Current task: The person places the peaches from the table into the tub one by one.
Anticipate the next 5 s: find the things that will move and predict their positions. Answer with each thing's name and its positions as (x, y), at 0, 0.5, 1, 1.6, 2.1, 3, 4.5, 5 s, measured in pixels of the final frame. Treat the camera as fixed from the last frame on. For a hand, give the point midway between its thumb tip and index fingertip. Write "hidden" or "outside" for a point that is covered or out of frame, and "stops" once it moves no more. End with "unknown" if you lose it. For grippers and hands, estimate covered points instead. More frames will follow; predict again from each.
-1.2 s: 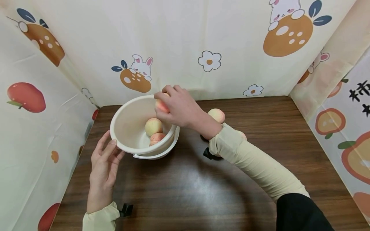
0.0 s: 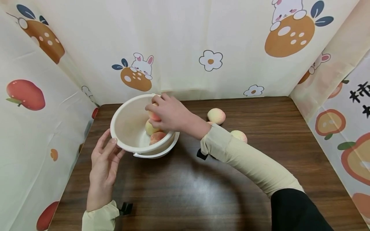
yellow peach with red blush: (156, 114) (156, 119) (156, 123) hidden hidden hidden (164, 124) (164, 124)
right hand: (148, 114) (150, 122) (152, 126) (152, 129) (154, 128) (151, 121) (172, 103) (184, 108)

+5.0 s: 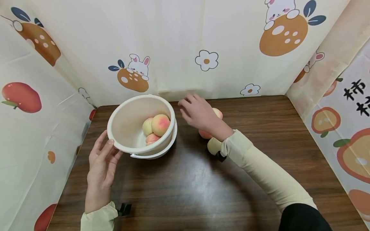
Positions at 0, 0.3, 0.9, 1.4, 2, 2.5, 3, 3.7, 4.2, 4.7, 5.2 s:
pink peach: (206, 132) (206, 132) hidden hidden hidden (204, 130) (201, 128) (195, 121) (190, 114) (181, 110) (164, 110)
right hand: (180, 108) (186, 112) (197, 123) (198, 130) (199, 134) (198, 133) (196, 129) (193, 123) (189, 117) (181, 111) (160, 110)

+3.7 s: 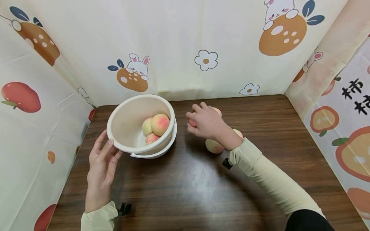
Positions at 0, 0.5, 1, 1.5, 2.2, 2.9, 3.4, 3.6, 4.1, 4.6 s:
pink peach: (195, 121) (190, 114) (182, 109) (164, 110) (143, 116) (136, 123) (133, 127) (133, 129) (133, 132) (135, 134)
right hand: (193, 123) (189, 116) (181, 110) (160, 110) (136, 116) (128, 126) (126, 129) (126, 131) (131, 137) (131, 132)

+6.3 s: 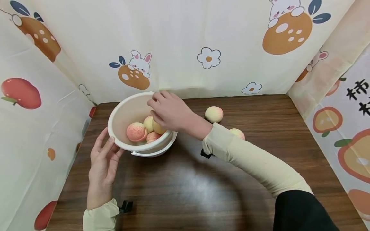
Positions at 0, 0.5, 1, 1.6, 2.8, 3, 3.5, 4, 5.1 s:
pale speckled peach: hidden (216, 144) (216, 144) (216, 144) (215, 144) (214, 143) (210, 141) (203, 136) (174, 122)
right hand: (151, 108) (171, 102) (186, 106) (198, 121) (207, 144) (207, 144) (203, 142) (195, 135) (163, 119)

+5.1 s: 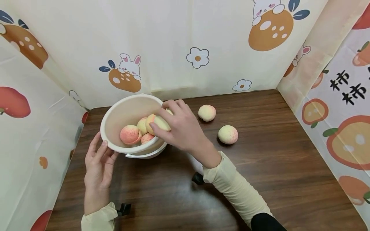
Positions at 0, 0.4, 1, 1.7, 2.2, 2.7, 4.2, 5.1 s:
pale speckled peach: (164, 121) (146, 123) (138, 130) (136, 136) (137, 140) stops
right hand: (153, 119) (135, 121) (130, 129) (126, 141) (130, 143) (132, 141) (146, 110) (178, 102)

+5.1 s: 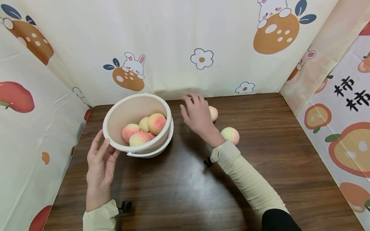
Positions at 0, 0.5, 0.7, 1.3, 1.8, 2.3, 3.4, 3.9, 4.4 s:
pale yellow peach with pink tip: (211, 114) hidden hidden hidden (209, 115) (206, 114) (191, 111) (182, 106) (169, 102)
right hand: (181, 102) (191, 105) (194, 105) (199, 108) (200, 111) (197, 112) (184, 112) (176, 106) (162, 100)

